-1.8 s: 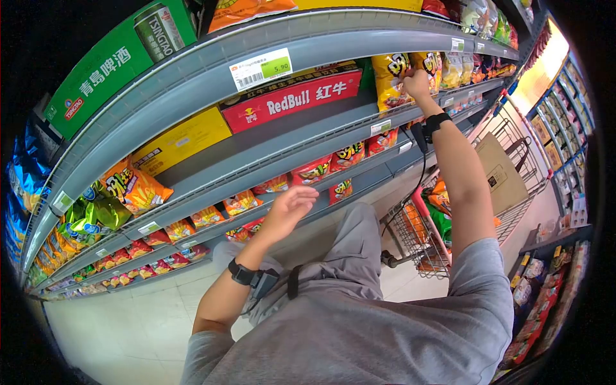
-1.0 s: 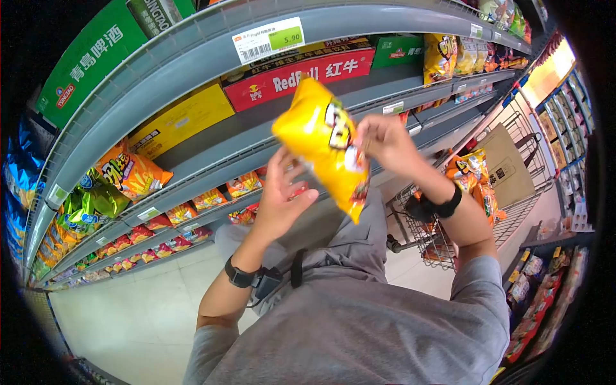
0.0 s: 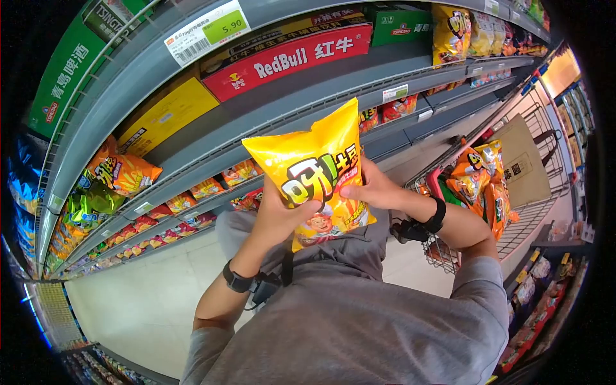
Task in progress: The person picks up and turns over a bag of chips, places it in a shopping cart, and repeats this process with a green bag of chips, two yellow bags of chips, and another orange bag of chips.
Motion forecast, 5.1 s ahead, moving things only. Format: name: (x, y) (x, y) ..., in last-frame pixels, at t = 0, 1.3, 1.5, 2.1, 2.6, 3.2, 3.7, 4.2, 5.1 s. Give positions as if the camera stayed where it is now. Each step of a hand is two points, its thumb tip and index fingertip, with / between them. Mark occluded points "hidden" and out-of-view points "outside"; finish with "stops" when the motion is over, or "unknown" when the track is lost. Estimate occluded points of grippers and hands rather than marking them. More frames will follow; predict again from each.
yellow bag of chips: (314, 178) (321, 187) (312, 194) (314, 200) (305, 222) (266, 244) (277, 228) (252, 214) (260, 232)
left hand: (320, 203)/(296, 161) (310, 200)/(288, 172) (303, 213)/(282, 185) (307, 218)/(286, 188) (298, 246)/(292, 214) (250, 262)/(262, 231) (261, 238)/(262, 206) (234, 227)/(235, 200) (249, 256)/(237, 220)
right hand: (339, 192)/(332, 159) (348, 217)/(337, 177) (340, 223)/(329, 181) (340, 226)/(331, 191) (327, 253)/(326, 211) (269, 288)/(292, 241) (291, 262)/(303, 219) (281, 236)/(275, 201) unknown

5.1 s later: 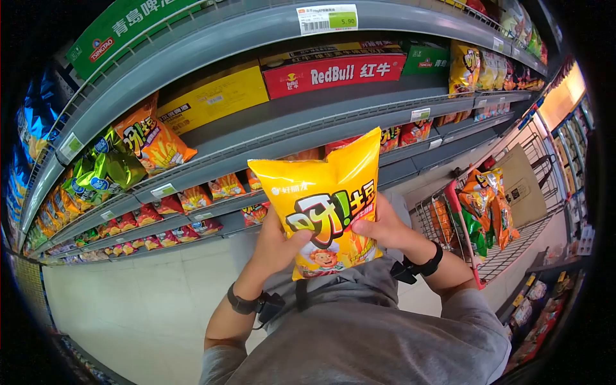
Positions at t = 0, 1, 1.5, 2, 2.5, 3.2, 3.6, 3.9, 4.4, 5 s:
yellow bag of chips: (325, 207) (317, 163) (307, 208) (305, 215) (310, 215) (318, 210) (317, 209) (296, 187) (309, 169) (307, 175)
left hand: (312, 232)/(299, 196) (316, 219)/(288, 176) (300, 249)/(283, 202) (305, 243)/(285, 193) (307, 245)/(293, 194) (321, 247)/(292, 190) (316, 242)/(289, 192) (282, 215)/(265, 181) (301, 203)/(283, 158) (280, 179)/(282, 162)

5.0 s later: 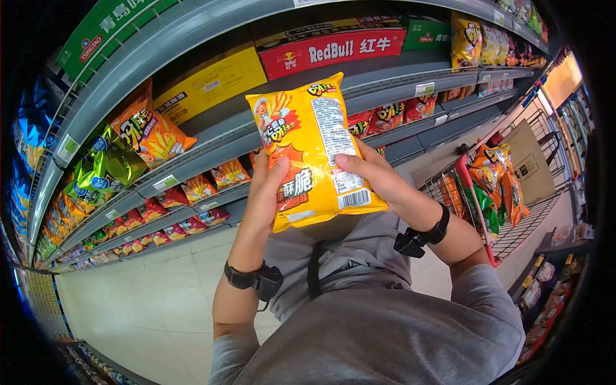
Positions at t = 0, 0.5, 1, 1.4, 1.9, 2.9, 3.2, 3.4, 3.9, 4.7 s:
yellow bag of chips: (312, 154) (312, 155) (311, 149) (319, 130) (393, 154) (514, 158) stops
orange bag of chips: (151, 129) (151, 129) (151, 129) (151, 129) (151, 129) (151, 129) (151, 129) (151, 129) (144, 134) (294, 179)
left hand: (284, 158)/(285, 141) (286, 160)/(285, 143) (292, 164)/(280, 139) (326, 186)/(288, 137) (393, 169)/(386, 147) (447, 147)/(450, 134) (289, 138)/(288, 124) (186, 160)/(177, 147) (134, 152)/(112, 145) (275, 213)/(250, 170)
right hand: (338, 157)/(329, 144) (337, 158)/(329, 143) (342, 166)/(340, 134) (346, 189)/(357, 126) (434, 201)/(424, 155) (488, 193)/(499, 168) (395, 174)/(395, 128) (265, 172)/(257, 127) (133, 137)/(140, 100) (331, 224)/(310, 147)

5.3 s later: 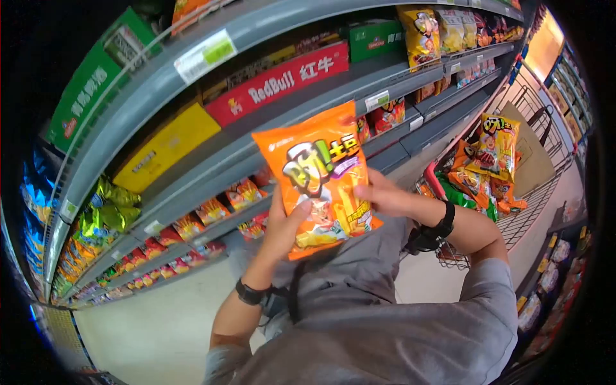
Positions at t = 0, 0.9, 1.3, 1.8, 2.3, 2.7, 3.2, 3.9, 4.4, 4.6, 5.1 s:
orange bag of chips: (320, 180) (313, 181) (295, 177) (280, 178) (267, 176) (257, 174) (285, 151) (272, 191) (281, 177) (280, 183) (279, 182)
left hand: (309, 203)/(295, 179) (306, 202)/(291, 177) (283, 202)/(268, 176) (269, 213)/(254, 183) (252, 197)/(232, 165) (240, 195)/(219, 165) (223, 190)/(187, 166) (258, 219)/(243, 182) (282, 213)/(252, 179) (274, 215)/(246, 184) (268, 214)/(237, 173)
right hand: (353, 188)/(335, 175) (350, 192)/(331, 176) (329, 188)/(311, 173) (312, 202)/(297, 180) (283, 198)/(275, 166) (278, 208)/(265, 152) (293, 169)/(291, 143) (291, 200)/(279, 154) (297, 174)/(293, 131) (304, 170)/(297, 155) (307, 140)/(304, 122)

